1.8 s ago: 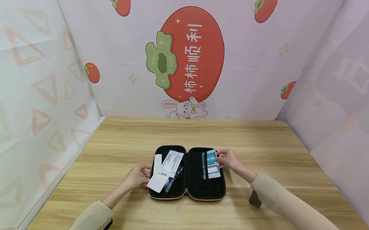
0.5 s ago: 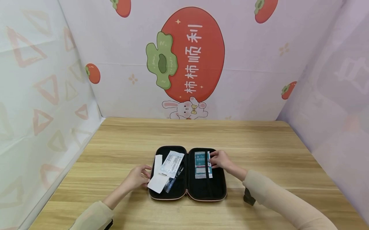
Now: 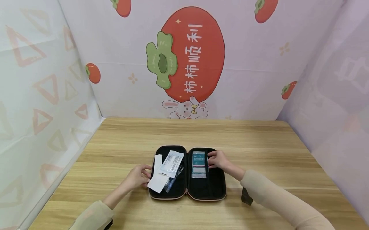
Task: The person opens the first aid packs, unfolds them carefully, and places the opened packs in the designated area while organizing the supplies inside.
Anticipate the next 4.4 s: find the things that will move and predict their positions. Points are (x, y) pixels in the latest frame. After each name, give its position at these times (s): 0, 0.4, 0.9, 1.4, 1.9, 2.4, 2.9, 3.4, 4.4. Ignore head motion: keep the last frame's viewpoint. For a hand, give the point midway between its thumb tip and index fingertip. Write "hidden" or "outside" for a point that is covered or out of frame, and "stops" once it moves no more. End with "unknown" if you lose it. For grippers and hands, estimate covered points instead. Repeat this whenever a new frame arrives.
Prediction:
right hand: (207, 159) (208, 159) (210, 157) (199, 157) (187, 160) (179, 165) (175, 168) (173, 170) (174, 166)

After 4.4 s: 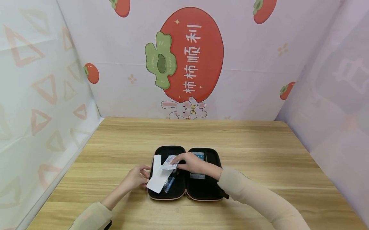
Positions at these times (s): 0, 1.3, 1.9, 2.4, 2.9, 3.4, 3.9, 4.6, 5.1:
teal and white wipe packet: (170, 163) (185, 153) (194, 155) (201, 157) (209, 162) (216, 165) (216, 165) (214, 166) (211, 165)
right hand: (173, 166) (188, 149) (196, 149) (204, 151) (214, 156) (221, 159) (221, 161) (217, 161) (214, 161)

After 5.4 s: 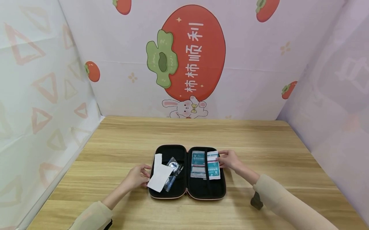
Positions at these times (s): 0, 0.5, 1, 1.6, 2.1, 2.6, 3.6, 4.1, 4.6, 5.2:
teal and white wipe packet: (212, 165) (211, 166) (209, 165) (207, 165) (199, 178) (199, 179) hidden hidden hidden hidden
right hand: (218, 157) (217, 159) (213, 159) (209, 159) (207, 159) (208, 159) (184, 167) (171, 175) (163, 182) (162, 185)

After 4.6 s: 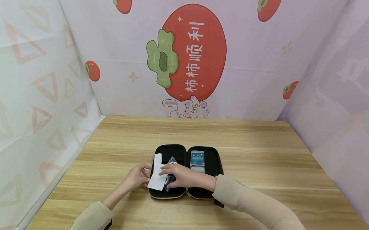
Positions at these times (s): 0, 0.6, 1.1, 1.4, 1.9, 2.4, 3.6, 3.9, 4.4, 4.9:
wide white paper sachet: (158, 178) (158, 178) (158, 178) (160, 170) (180, 162) (197, 163) (219, 170) (217, 172) (217, 174) (216, 175)
right hand: (163, 182) (162, 185) (163, 181) (167, 170) (184, 160) (202, 158) (225, 166) (223, 168) (223, 170) (222, 173)

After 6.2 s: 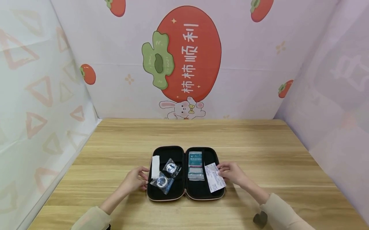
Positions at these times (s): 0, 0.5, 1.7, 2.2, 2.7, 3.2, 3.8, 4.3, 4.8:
wide white paper sachet: (215, 178) (203, 181) (196, 184) (195, 187) stops
right hand: (218, 173) (210, 178) (207, 178) (209, 174) (199, 166) (182, 165) (162, 162) (154, 163) (152, 165)

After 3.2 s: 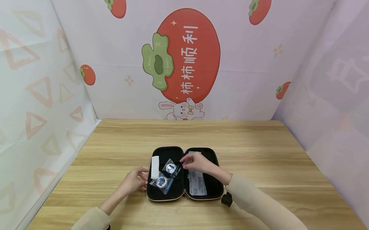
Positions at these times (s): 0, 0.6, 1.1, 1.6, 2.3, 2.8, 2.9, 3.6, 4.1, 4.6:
narrow white wrapped bandage: (155, 167) (155, 167) (155, 167) (155, 167) (155, 168) (157, 165) (158, 165) (161, 161) (168, 160) (175, 162)
right hand: (182, 165) (162, 162) (154, 163) (151, 165) (152, 166) (156, 162) (157, 161) (162, 157) (169, 157) (177, 157)

